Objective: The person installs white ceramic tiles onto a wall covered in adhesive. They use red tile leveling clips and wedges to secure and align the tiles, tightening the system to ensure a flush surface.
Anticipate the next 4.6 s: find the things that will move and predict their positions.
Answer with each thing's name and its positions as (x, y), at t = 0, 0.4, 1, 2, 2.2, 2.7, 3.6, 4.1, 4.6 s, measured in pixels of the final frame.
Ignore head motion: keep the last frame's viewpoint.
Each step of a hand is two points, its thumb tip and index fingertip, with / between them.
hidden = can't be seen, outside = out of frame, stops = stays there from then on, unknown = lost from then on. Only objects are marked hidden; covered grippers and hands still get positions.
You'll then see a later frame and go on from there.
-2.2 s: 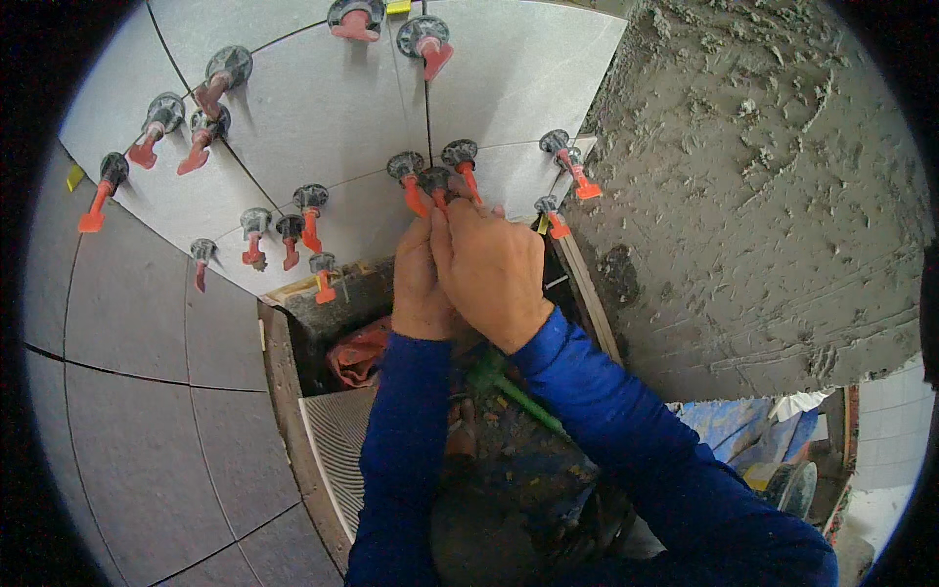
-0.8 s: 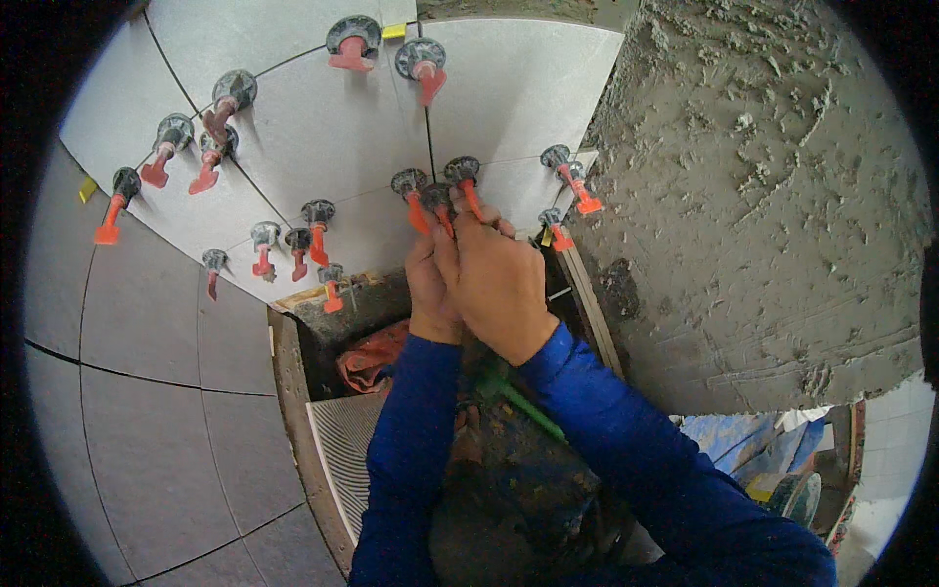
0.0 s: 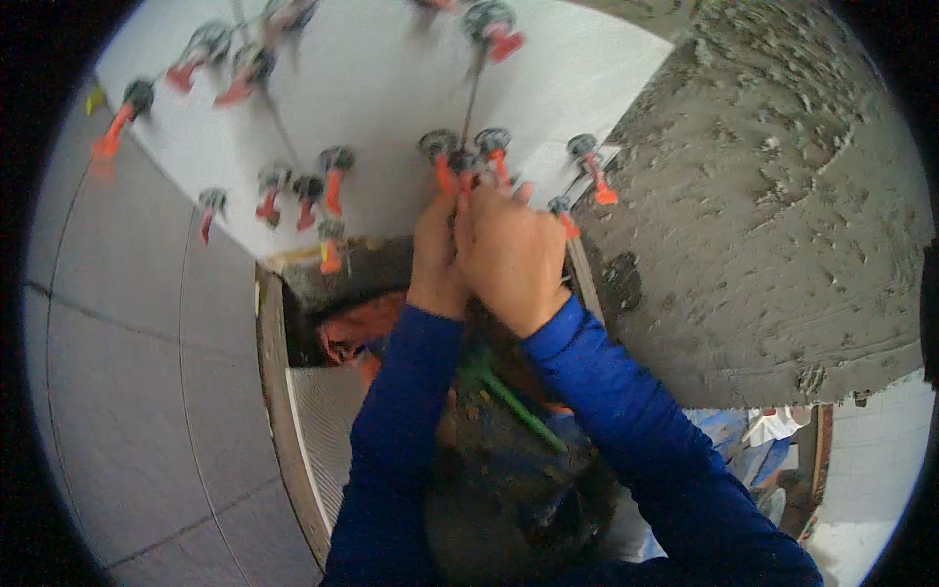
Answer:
left hand: (446, 180)/(480, 172) (463, 210)/(505, 218) (454, 270)/(477, 277) (425, 268)/(438, 269) (419, 272)/(429, 267) (408, 269)/(420, 264) (443, 260)/(439, 269) (473, 102)/(374, 104) (434, 92)/(355, 98)
right hand: (463, 204)/(480, 207) (502, 158)/(559, 170) (511, 114)/(561, 121) (476, 184)/(520, 181) (481, 188)/(518, 188) (482, 179)/(519, 191) (518, 430)/(526, 430) (518, 465)/(520, 461) (511, 459)/(511, 455)

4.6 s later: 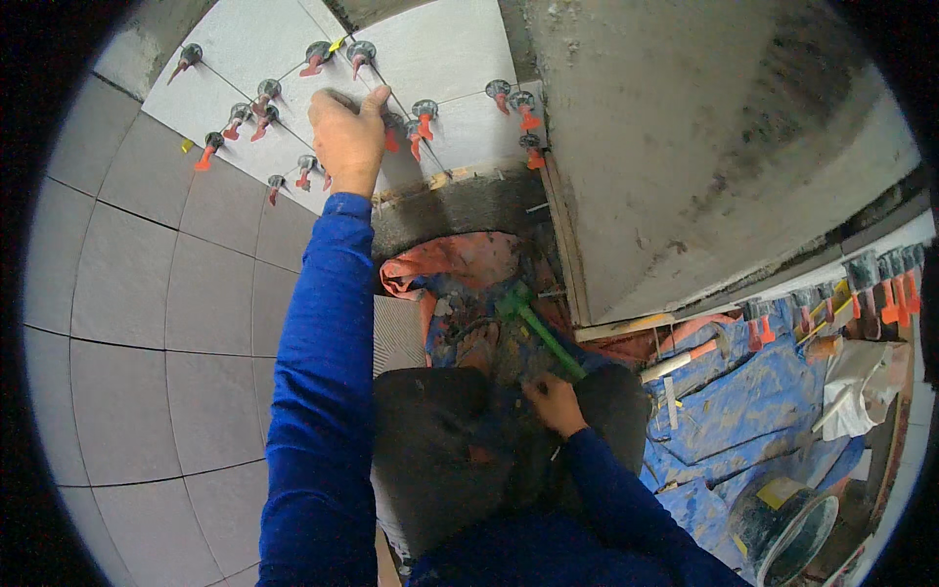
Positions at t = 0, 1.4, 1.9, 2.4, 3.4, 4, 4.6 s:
left hand: (389, 89)/(342, 108) (549, 297)/(536, 268) (474, 316)/(461, 294) (423, 374)/(407, 371) (687, 328)/(644, 189) (532, 342)/(545, 328) (526, 316)/(523, 305)
right hand: (526, 386)/(532, 385) (545, 383)/(554, 376) (542, 377)/(550, 371) (528, 381)/(537, 375) (677, 463)/(682, 460) (584, 555)/(605, 567) (559, 553)/(595, 570)

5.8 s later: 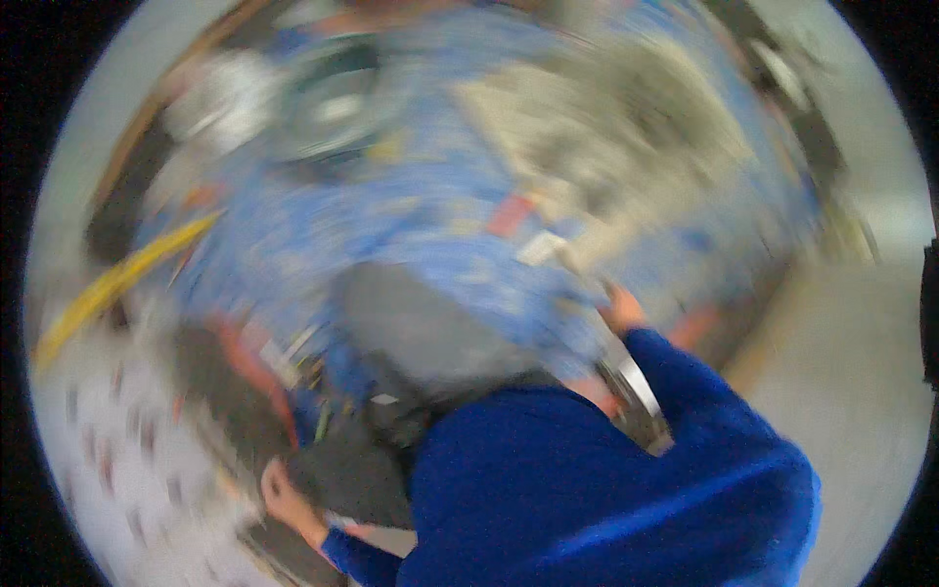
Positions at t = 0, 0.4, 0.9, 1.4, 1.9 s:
small white square ceramic tile: hidden (665, 363) (657, 355) (569, 257) (347, 336)
left hand: (277, 465)/(276, 459) (226, 386)/(225, 379) (285, 375)/(282, 370) (329, 342)/(333, 330) (347, 320)/(369, 284)
right hand: (597, 305)/(607, 284) (631, 342)/(671, 365) (626, 350)/(670, 365) (567, 297)/(581, 242) (526, 236)/(547, 250)

